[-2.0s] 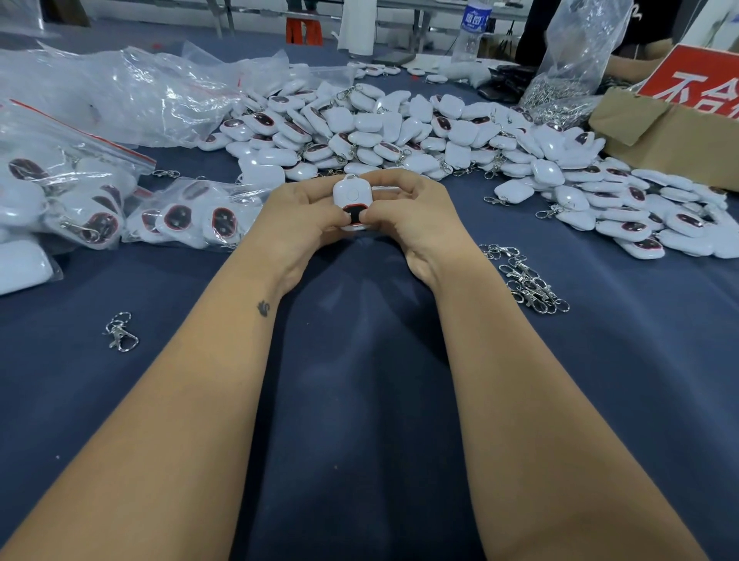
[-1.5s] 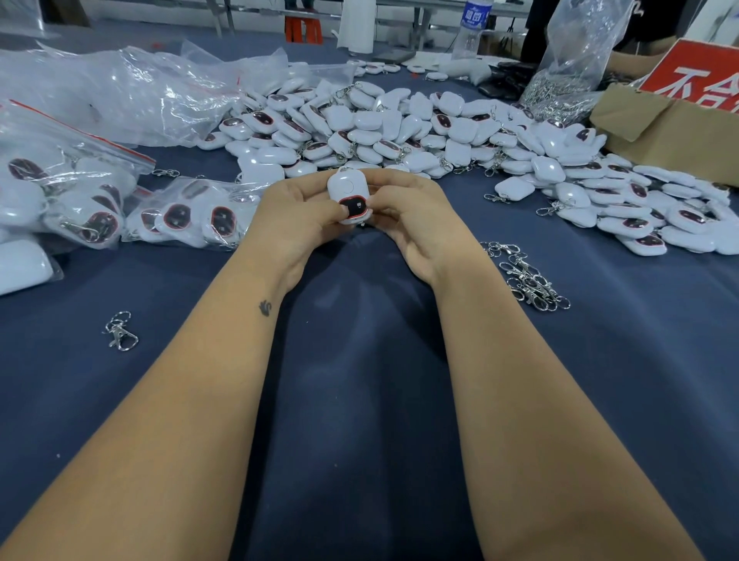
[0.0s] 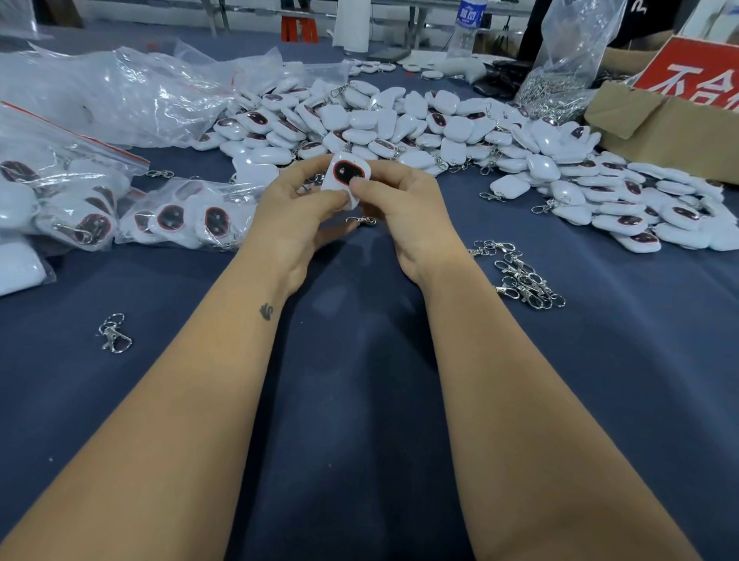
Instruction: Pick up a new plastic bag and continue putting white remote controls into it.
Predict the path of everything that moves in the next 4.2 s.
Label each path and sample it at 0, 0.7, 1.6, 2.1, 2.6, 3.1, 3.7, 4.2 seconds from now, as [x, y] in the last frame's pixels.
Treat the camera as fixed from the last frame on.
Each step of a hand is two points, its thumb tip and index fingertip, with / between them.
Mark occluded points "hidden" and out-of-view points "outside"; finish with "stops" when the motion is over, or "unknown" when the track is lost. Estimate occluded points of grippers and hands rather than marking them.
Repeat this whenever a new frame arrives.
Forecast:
white remote control with keychain: [344, 179] [344, 196] [367, 168] [374, 161] [326, 174] [370, 171] hidden hidden
clear zip bag full of remotes: [188, 214] [188, 214] [188, 214] [200, 211] [217, 215] [325, 194] [317, 165] [315, 164]
left hand: [346, 198]/[343, 165] [341, 191]/[349, 178] [317, 163]/[342, 148] [271, 192]/[275, 213] [307, 146]/[321, 147] [357, 209]/[361, 171] [284, 84]/[303, 84] [277, 64]/[290, 76]
right hand: [352, 187]/[344, 175] [353, 203]/[336, 199] [360, 187]/[367, 163] [354, 172]/[369, 156] [313, 197]/[311, 200] [377, 176]/[367, 176] [374, 103]/[358, 96] [384, 96]/[376, 99]

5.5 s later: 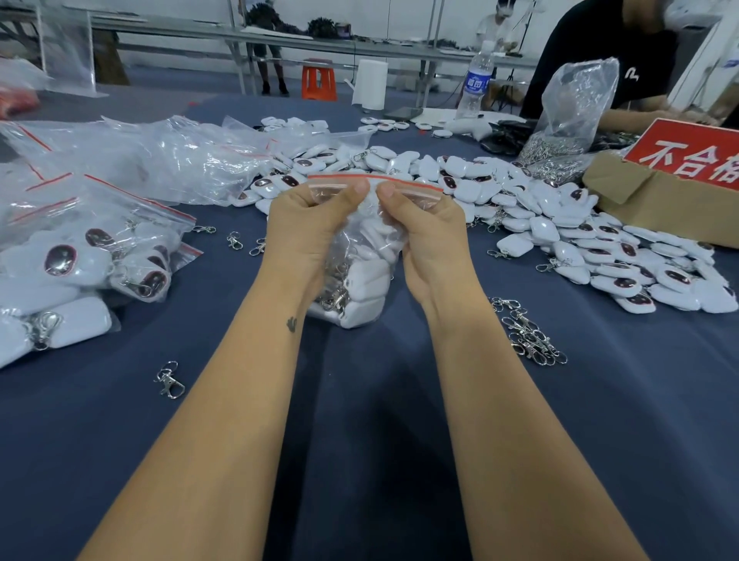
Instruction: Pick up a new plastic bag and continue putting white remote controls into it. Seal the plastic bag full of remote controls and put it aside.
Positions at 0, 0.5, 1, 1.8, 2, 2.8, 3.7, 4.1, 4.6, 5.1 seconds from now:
clear zip bag full of remotes: [360, 252] [358, 251] [358, 247] [354, 250] [289, 232] [64, 230] stops
clear zip bag with red seal: hidden hidden hidden hidden hidden [218, 128] [348, 251] [333, 252] [308, 241] [306, 241]
left hand: [367, 187]/[362, 193] [349, 171]/[366, 191] [342, 165]/[345, 190] [356, 201]/[359, 217] [256, 177]/[284, 212] [224, 174]/[228, 116] [276, 257]/[321, 227] [267, 220]/[282, 196] [359, 271]/[356, 268] [284, 235]/[293, 213]
right hand: [376, 194]/[379, 193] [383, 193]/[385, 192] [400, 192]/[397, 195] [360, 187]/[362, 189] [319, 156]/[321, 144] [300, 209]/[280, 202] [404, 233]/[391, 217] [378, 247]/[388, 238] [360, 249]/[357, 245] [352, 256]/[347, 251]

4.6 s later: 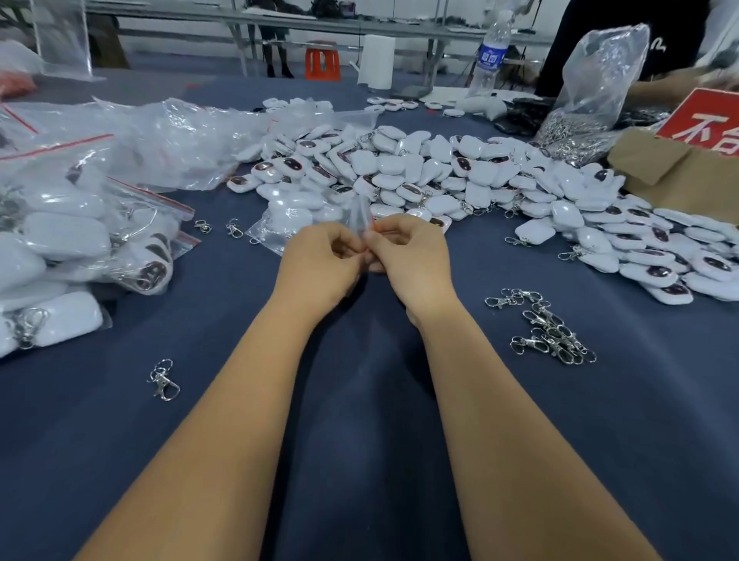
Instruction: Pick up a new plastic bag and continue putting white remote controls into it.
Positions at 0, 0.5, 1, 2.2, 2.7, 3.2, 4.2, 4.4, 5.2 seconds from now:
clear zip bag with red seal: [312, 227] [309, 226] [249, 237] [262, 236] [262, 236] [262, 236] [270, 225] [280, 243] [234, 249]
white remote control with keychain: hidden hidden [389, 239] [371, 234] [366, 236] [365, 238] [345, 230] [327, 236] [257, 262]
white remote control with keychain: [438, 223] [438, 223] [438, 223] [438, 223] [438, 223] [438, 223] [438, 223] [438, 223] [409, 239]
left hand: [368, 259]/[365, 256] [285, 221]/[295, 196] [314, 243]/[342, 243] [357, 233]/[367, 238] [355, 239]/[368, 236] [359, 232]/[363, 241] [309, 224]/[314, 207] [294, 206]/[302, 190] [323, 241]/[332, 227]
right hand: [368, 235]/[365, 231] [360, 243]/[355, 238] [409, 249]/[402, 228] [373, 244]/[367, 237] [368, 233]/[371, 235] [372, 236]/[373, 236] [347, 233]/[345, 228] [325, 242]/[319, 235] [408, 249]/[403, 227]

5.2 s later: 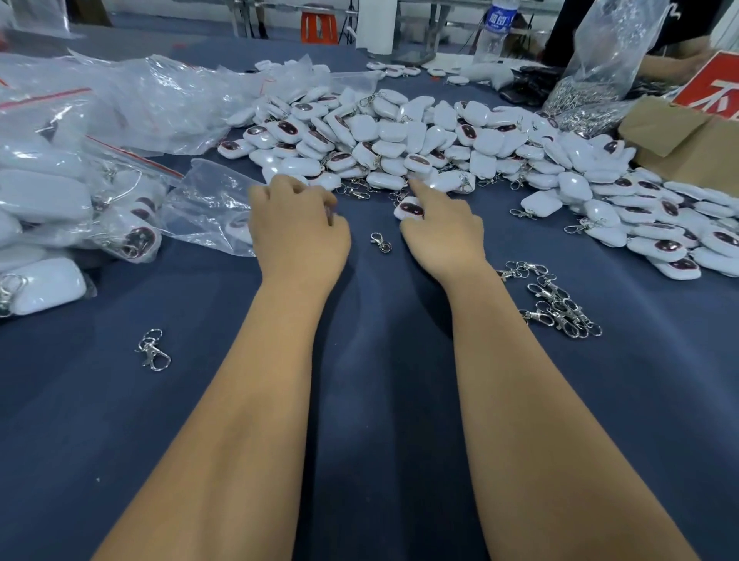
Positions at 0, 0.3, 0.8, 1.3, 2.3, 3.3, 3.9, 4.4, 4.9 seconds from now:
clear zip bag with red seal: [225, 214] [228, 214] [228, 214] [228, 214] [228, 214] [228, 214] [248, 208] stops
white remote control with keychain: [410, 209] [396, 194] [361, 192] [373, 198] [375, 199] [381, 192] [389, 172] [361, 195] [349, 197]
left hand: [320, 209]/[330, 194] [362, 208]/[377, 193] [355, 182]/[379, 185] [363, 198]/[381, 186] [365, 204]/[389, 185] [360, 205]/[379, 168] [309, 221]/[326, 221] [302, 175]/[305, 151] [321, 177]/[328, 155]
right hand: [409, 219]/[404, 196] [398, 198]/[396, 209] [389, 199]/[380, 172] [367, 217]/[363, 205] [383, 198]/[378, 205] [377, 203]/[376, 179] [384, 179]/[389, 168] [367, 196]/[350, 188] [358, 197]/[337, 189]

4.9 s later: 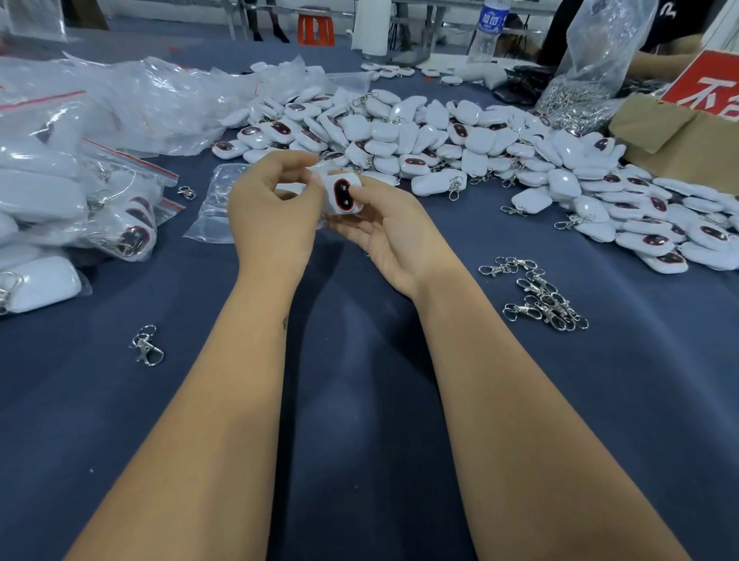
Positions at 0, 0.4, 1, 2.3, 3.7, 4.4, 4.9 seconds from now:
clear zip bag with red seal: [245, 206] [253, 199] [267, 197] [231, 203] [236, 209] stops
white remote control with keychain: [436, 182] [436, 182] [452, 181] hidden hidden hidden hidden
left hand: [312, 175]/[318, 153] [323, 178]/[329, 156] [284, 202]/[304, 182] [300, 180]/[279, 146] [359, 200]/[374, 180] [358, 198]/[369, 182] [361, 195]/[376, 176]
right hand: [349, 195]/[328, 187] [349, 196]/[333, 192] [460, 175]/[457, 165] [407, 187]/[411, 138] [373, 200]/[362, 198] [373, 207]/[359, 197] [372, 213]/[360, 194]

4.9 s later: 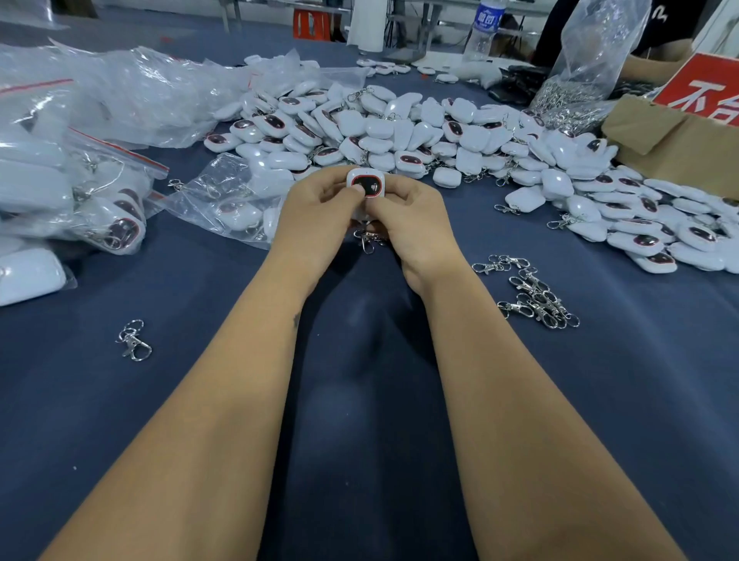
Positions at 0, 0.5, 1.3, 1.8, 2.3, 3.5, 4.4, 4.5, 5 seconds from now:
clear zip bag with red seal: [226, 202] [237, 200] [253, 199] [253, 198] [236, 203] [236, 203] [236, 203] [236, 203] [242, 199]
white remote control with keychain: [365, 191] [383, 176] hidden hidden hidden hidden hidden hidden hidden
white remote control with keychain: hidden hidden hidden [365, 182] [383, 183] [367, 195] [376, 186] [383, 179] [373, 168]
left hand: [355, 190]/[370, 172] [313, 194]/[290, 181] [267, 156]/[276, 152] [299, 171]/[298, 159] [344, 188]/[349, 170] [353, 197]/[370, 176] [367, 182]/[384, 167] [357, 180]/[379, 158] [314, 205]/[310, 201]
right hand: [366, 209]/[354, 190] [376, 191]/[381, 175] [331, 187]/[308, 168] [364, 193]/[372, 188] [374, 188]/[370, 182] [366, 192]/[353, 188] [369, 196]/[360, 191] [373, 183]/[368, 177] [358, 180]/[370, 169]

